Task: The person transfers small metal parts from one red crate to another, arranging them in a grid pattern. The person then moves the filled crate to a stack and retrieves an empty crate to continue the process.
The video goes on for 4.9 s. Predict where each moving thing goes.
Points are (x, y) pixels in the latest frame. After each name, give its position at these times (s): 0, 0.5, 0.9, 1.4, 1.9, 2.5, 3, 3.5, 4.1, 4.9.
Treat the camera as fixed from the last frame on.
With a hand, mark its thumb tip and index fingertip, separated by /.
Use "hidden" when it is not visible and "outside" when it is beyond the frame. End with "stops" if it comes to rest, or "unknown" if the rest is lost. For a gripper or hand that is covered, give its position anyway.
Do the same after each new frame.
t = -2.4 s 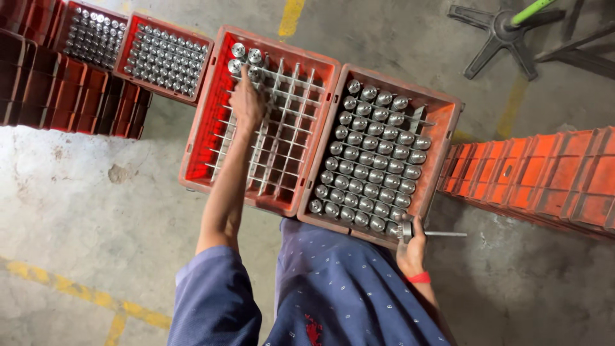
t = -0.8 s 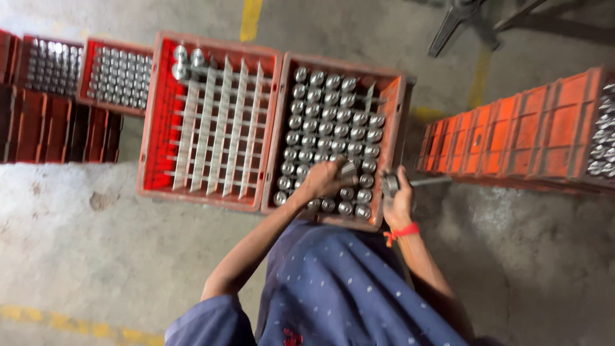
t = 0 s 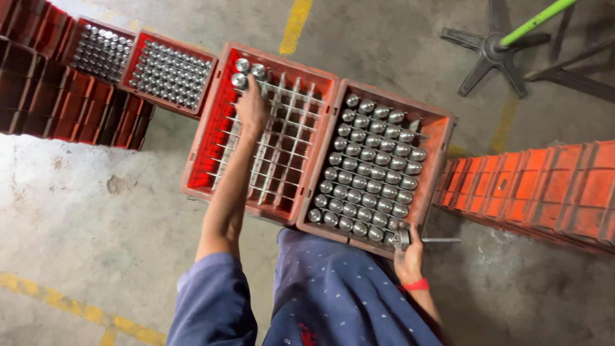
metal gauge tool with rod handle: (409, 239) (398, 241) (373, 218) (378, 232) (432, 237) (412, 246) (405, 261) (380, 225) (392, 231) (414, 247)
shiny metal cylinder part: (239, 81) (237, 79) (320, 196) (358, 238) (387, 136) (412, 122) stops
shiny metal cylinder part: (258, 71) (258, 71) (258, 71) (258, 71) (258, 71) (258, 71) (260, 72) (333, 208) (371, 237) (422, 141)
left hand: (262, 92)/(247, 62) (247, 91)/(234, 69) (333, 201)/(326, 198) (358, 250)/(350, 237) (382, 146)/(381, 125) (296, 99)/(274, 81) (271, 77)/(254, 60) (344, 216)/(342, 203) (372, 251)/(369, 228) (349, 134)/(352, 123)
right hand: (415, 221)/(405, 222) (403, 225)/(398, 223) (373, 202)/(363, 207) (369, 215)/(356, 227) (446, 223)/(433, 222) (419, 229)/(408, 229) (416, 246)/(404, 246) (382, 207)/(370, 215) (399, 213)/(383, 221) (422, 230)/(410, 226)

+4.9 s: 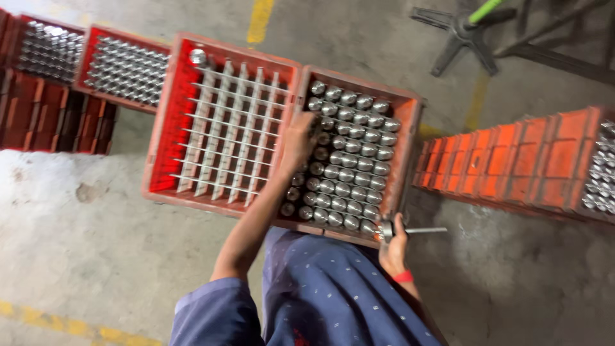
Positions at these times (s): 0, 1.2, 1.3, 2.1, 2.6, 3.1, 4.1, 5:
metal gauge tool with rod handle: (393, 231) (355, 210) (353, 209) (411, 219) (397, 237) (335, 245) (374, 244) (400, 211)
faded red crate of metal parts: (346, 159) (346, 159) (346, 159) (346, 159) (346, 159) (346, 159) (355, 206) (347, 221)
shiny metal cylinder part: (198, 58) (305, 207) (318, 219) (365, 135) (392, 109) (392, 109) hidden hidden
left hand: (320, 123)/(321, 111) (315, 212)/(310, 198) (326, 229)/(321, 214) (371, 145)/(366, 117) (349, 145)/(346, 129) (308, 199)/(310, 178) (351, 257)/(355, 240) (277, 206)/(268, 206)
right hand: (400, 213)/(388, 211) (358, 192)/(347, 199) (355, 192)/(341, 202) (425, 201)/(412, 201) (407, 220)/(395, 219) (328, 226)/(324, 228) (359, 237)/(356, 240) (387, 232)/(395, 225)

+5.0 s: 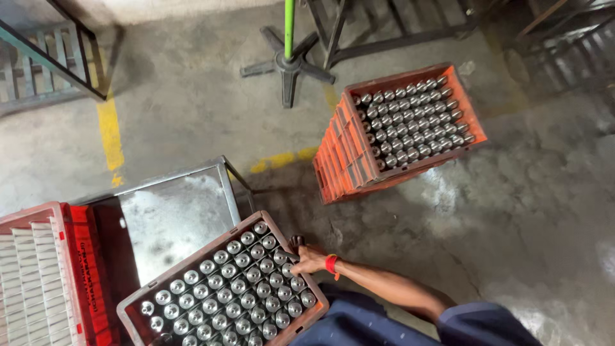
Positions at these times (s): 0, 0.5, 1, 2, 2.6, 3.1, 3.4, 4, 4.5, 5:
metal gauge tool with rod handle: (298, 245) (337, 203) (380, 156) (498, 97) (538, 96) (345, 272) (311, 313) outside (132, 264) (271, 238)
red crate with grid dividers: (34, 284) (34, 284) (34, 284) (34, 284) (34, 284) (34, 284) (34, 284) (34, 284) (62, 282) (200, 237)
faded red crate of metal parts: (227, 296) (258, 291) (323, 209) (420, 114) (421, 107) (421, 107) (421, 107) hidden hidden hidden
left hand: (167, 319)/(165, 321) (188, 322)/(196, 323) (253, 258)/(263, 259) (364, 122)/(345, 135) (324, 196)/(307, 198) outside/(287, 316) outside/(257, 339) outside outside outside
right hand: (294, 273)/(303, 259) (324, 270)/(335, 263) (384, 174)/(387, 168) (474, 105)/(480, 111) (550, 76)/(528, 87) (336, 293)/(338, 296) (302, 339)/(306, 330) outside (100, 281)/(120, 275) (251, 245)/(258, 245)

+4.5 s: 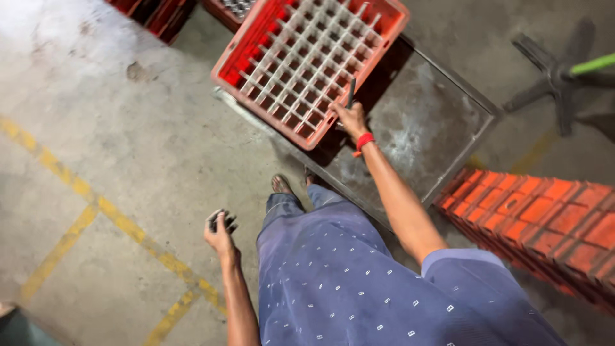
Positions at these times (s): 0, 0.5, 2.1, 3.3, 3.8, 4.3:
metal gauge tool with rod handle: (348, 104) (432, 199) (346, 161) (228, 54) (257, 52) (278, 29)
red crate with grid dividers: (309, 62) (395, 140) (434, 141) (416, 174) stops
red crate of shiny metal parts: (231, 8) (231, 8) (231, 8) (231, 8) (231, 8) outside
left hand: (219, 206)/(220, 203) (279, 192)/(277, 188) (195, 164)/(200, 166) (142, 49)/(138, 47) (176, 60)/(171, 61) (184, 68)/(184, 69)
right hand: (326, 91)/(330, 99) (413, 185)/(413, 189) (333, 155)/(331, 158) (215, 33)/(209, 46) (257, 20)/(253, 39) (266, 15)/(276, 29)

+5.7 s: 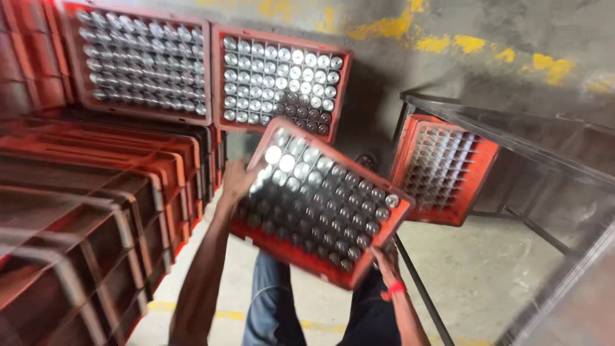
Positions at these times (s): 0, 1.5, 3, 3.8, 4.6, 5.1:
metal gauge tool with rod handle: (384, 254) outside outside outside outside outside
red crate of shiny metal parts: (317, 204) outside outside (612, 302) outside outside
left hand: (271, 158)/(257, 151) outside (471, 313)/(430, 312) (463, 302)/(428, 294) (530, 342)/(486, 340) (562, 315)/(548, 301)
right hand: (365, 238)/(368, 229) (535, 341)/(520, 334) outside outside outside outside

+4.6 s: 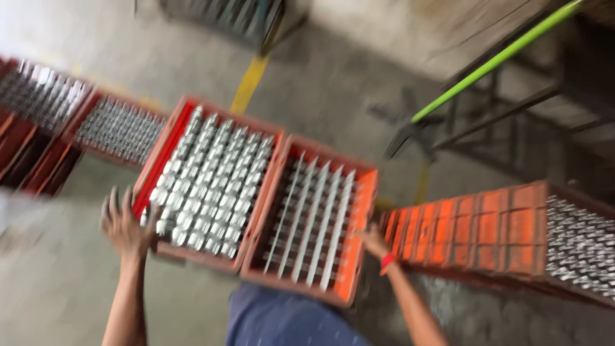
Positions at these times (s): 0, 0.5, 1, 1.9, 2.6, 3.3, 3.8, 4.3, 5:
metal gauge tool with rod handle: (369, 229) (362, 217) (365, 220) (302, 280) (326, 288) (325, 275) (334, 259) (329, 271) (321, 272)
red crate with grid dividers: (312, 221) (310, 220) (311, 220) (324, 211) stops
shiny metal cylinder part: (230, 250) (230, 250) (230, 250) (241, 253) (231, 241) (308, 287) (262, 264) (262, 264) hidden
shiny metal cylinder part: (234, 231) (234, 231) (234, 231) (234, 231) (234, 231) (234, 231) (234, 231) (234, 231) (264, 239)
left hand: (163, 198)/(129, 181) (217, 225)/(195, 195) (219, 227)/(199, 199) (236, 258)/(253, 251) (230, 263)/(234, 235) (310, 299)/(305, 277) (262, 277)/(262, 258) (236, 252)/(234, 238) (277, 247)/(267, 242)
right hand: (345, 223)/(359, 214) (342, 219)/(351, 215) (343, 219)/(356, 214) (315, 264)/(300, 269) (321, 270)/(315, 270) (315, 258)/(313, 251) (330, 246)/(329, 240) (326, 255)/(325, 249) (318, 256)/(316, 250)

